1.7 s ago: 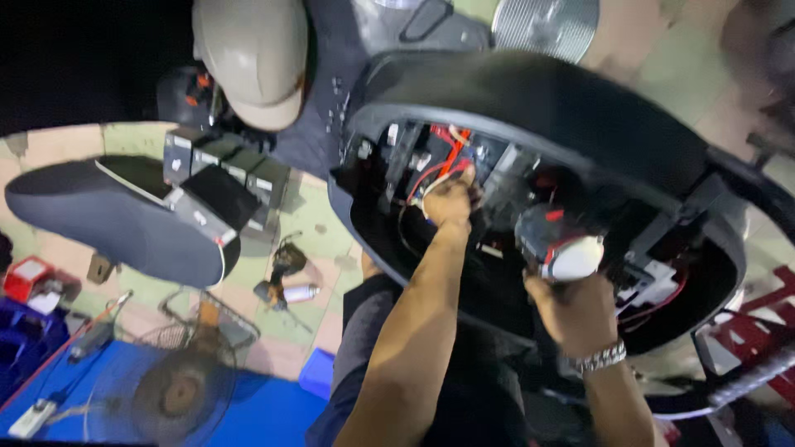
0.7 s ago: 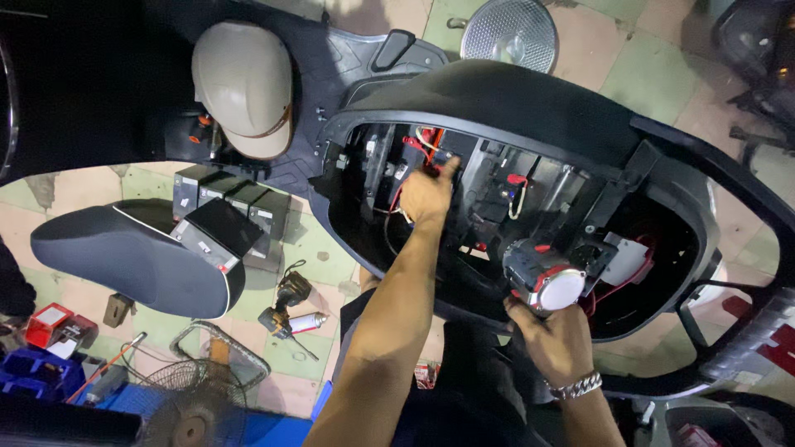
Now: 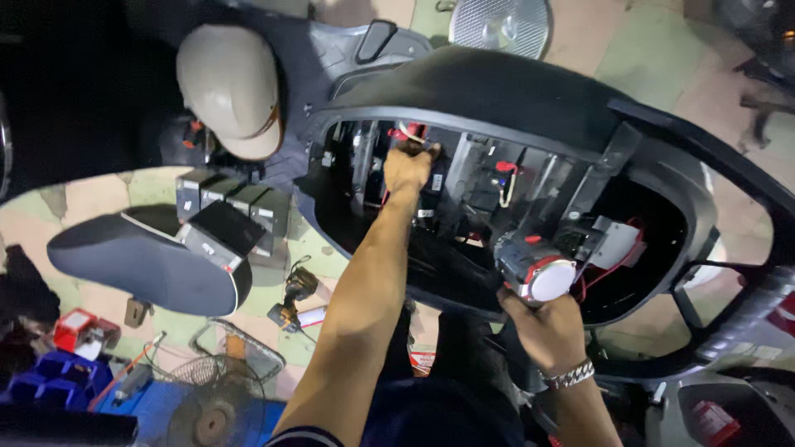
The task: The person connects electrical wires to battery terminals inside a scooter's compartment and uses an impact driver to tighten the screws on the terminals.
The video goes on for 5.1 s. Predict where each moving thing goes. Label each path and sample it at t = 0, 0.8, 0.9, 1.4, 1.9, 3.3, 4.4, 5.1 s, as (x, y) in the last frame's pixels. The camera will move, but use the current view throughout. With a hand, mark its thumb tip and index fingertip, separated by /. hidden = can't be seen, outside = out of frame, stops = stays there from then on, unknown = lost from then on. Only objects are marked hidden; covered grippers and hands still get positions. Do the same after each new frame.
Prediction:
grey and red cordless impact driver: (534, 269) (560, 300) (562, 307) (560, 314) (553, 315) (543, 302) (426, 212) (453, 182)
left hand: (439, 149)/(423, 153) (417, 157)/(411, 153) (430, 159)/(423, 155) (480, 180)/(493, 166) (481, 176)/(493, 171) (492, 171)/(489, 145) (448, 152)/(415, 169) (515, 360)/(516, 317)
right hand: (503, 296)/(505, 286) (526, 327)/(527, 314) (522, 332)/(529, 312) (523, 337)/(523, 323) (523, 339)/(523, 317) (515, 331)/(515, 315) (403, 252)/(422, 243) (430, 159)/(433, 168)

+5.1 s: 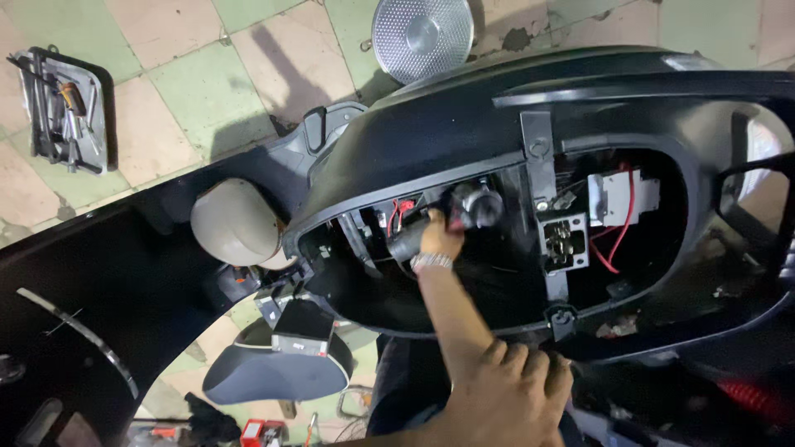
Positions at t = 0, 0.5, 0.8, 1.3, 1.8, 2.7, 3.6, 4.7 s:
grey and red cordless impact driver: (465, 211) (445, 224) (409, 244) (479, 255) (545, 277) (540, 272) (457, 308) (301, 266)
left hand: (565, 418)/(553, 368) (516, 362)/(504, 347) (379, 309)/(348, 282) (382, 277)/(379, 271) (423, 253)/(421, 248) (414, 245)/(412, 239) (404, 339)/(396, 306) (289, 272)/(279, 270)
right hand: (432, 206)/(440, 206) (409, 233)/(415, 237) (382, 272)/(387, 264) (478, 319)/(494, 308) (542, 336)/(554, 316) (541, 331)/(544, 317) (470, 387)/(471, 362) (370, 373)/(354, 360)

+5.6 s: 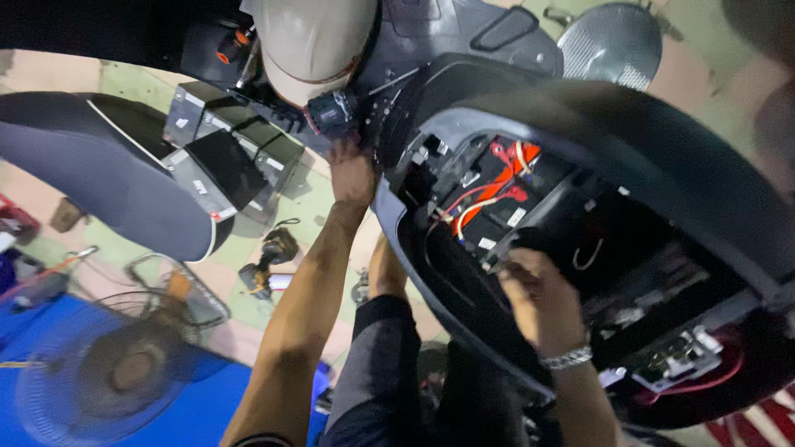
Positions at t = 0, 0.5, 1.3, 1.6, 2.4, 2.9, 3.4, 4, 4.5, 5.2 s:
left hand: (372, 160)/(369, 153) (511, 209)/(517, 212) (476, 174)/(468, 176) (473, 172)/(465, 179) (437, 258)/(433, 256) (429, 267)/(422, 266) (426, 265)/(419, 262) (420, 269)/(413, 265) (424, 268)/(417, 263) (431, 266)/(425, 262)
right hand: (504, 277)/(511, 259) (587, 343)/(601, 325) (579, 337)/(595, 311) (567, 318)/(583, 294) (491, 252)/(486, 264) (478, 248)/(471, 260) (482, 246)/(474, 248) (476, 250)/(470, 260) (477, 255)/(477, 258) (484, 254)/(477, 255)

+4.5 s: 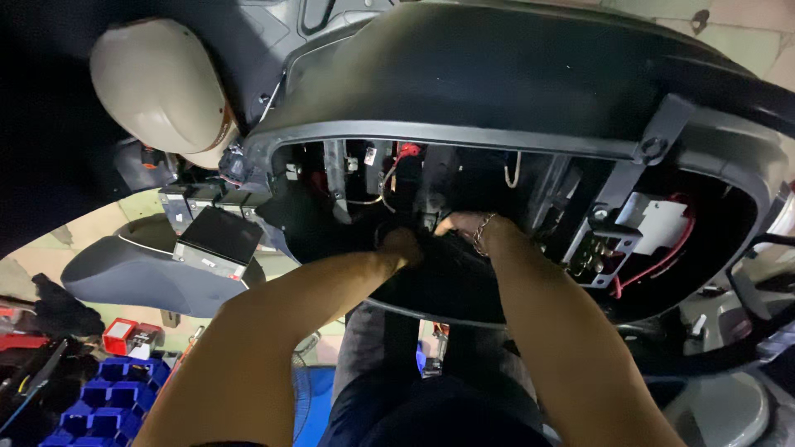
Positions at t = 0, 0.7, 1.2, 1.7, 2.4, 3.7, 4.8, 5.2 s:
grey and red cordless impact driver: (236, 164) (236, 164) (236, 164) (236, 164) (236, 164) (236, 164) (236, 164) (253, 180)
left hand: (418, 255)/(412, 252) (419, 253)/(416, 249) (418, 258)/(415, 254) (414, 250)/(410, 241) (452, 238)/(445, 231) (453, 226)/(452, 213) (433, 237)/(415, 214) (272, 189)/(252, 198)
right hand: (434, 236)/(451, 228) (442, 230)/(445, 229) (443, 234)/(445, 238) (468, 236)/(472, 236) (463, 224)/(466, 216) (454, 227)/(456, 222) (467, 230)/(470, 218) (470, 226)/(475, 221)

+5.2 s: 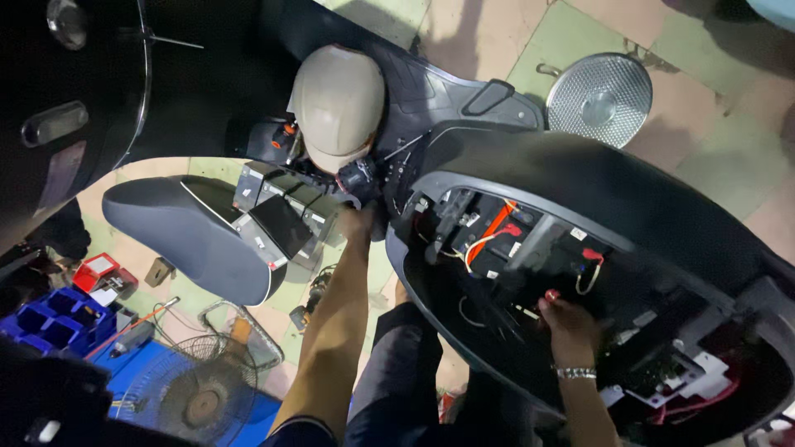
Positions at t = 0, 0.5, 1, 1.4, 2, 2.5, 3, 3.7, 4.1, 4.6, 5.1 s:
grey and red cordless impact driver: (358, 181) (341, 201) (353, 309) (480, 370) outside outside outside (521, 420) (514, 403) (515, 400) (508, 353)
short battery wire with red terminal cap: (549, 298) (554, 278) (551, 263) (631, 359) hidden hidden hidden (491, 269) (489, 272) (494, 271) (488, 254)
left hand: (371, 196)/(347, 195) (363, 221)/(352, 209) (386, 339)/(374, 320) (475, 417)/(467, 379) (560, 274)/(538, 247) (545, 261)/(537, 240) (509, 251)/(497, 244) (491, 262)/(498, 261) (488, 260)/(498, 261) (493, 266)/(501, 267) (486, 245)/(496, 251)
right hand: (542, 303)/(544, 301) (548, 287)/(555, 290) (527, 275)/(536, 271) (543, 445)/(504, 401) outside outside outside (489, 409)/(486, 400) (486, 394)/(488, 384) (489, 390)/(494, 381) (486, 356)/(478, 353)

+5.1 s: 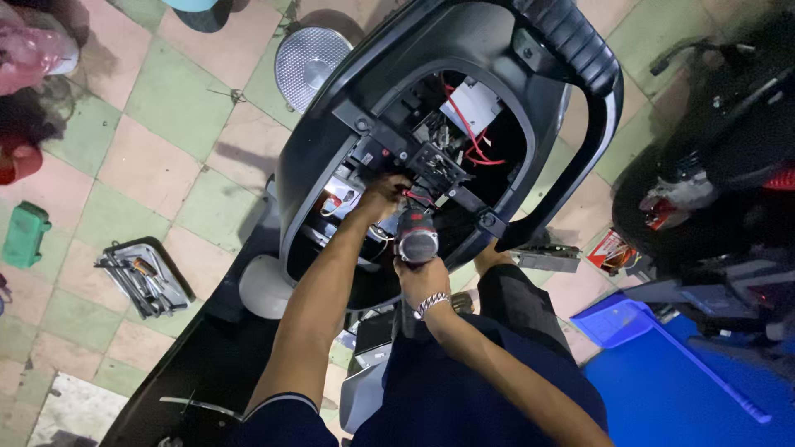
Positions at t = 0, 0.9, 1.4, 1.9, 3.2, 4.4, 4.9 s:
grey and red cordless impact driver: (416, 237) (433, 229) (435, 230) (436, 227) (430, 225) (470, 267) (503, 281)
left hand: (398, 198)/(408, 189) (414, 198)/(417, 190) (419, 200)/(422, 192) (418, 193)/(422, 188) (423, 192)/(420, 190) (428, 201)/(434, 195) (432, 204)/(429, 202)
right hand: (394, 262)/(405, 262) (401, 240)/(410, 242) (404, 236)/(412, 238) (401, 238)/(409, 237) (398, 238)/(406, 236) (433, 289)/(440, 274) (477, 307)/(486, 282)

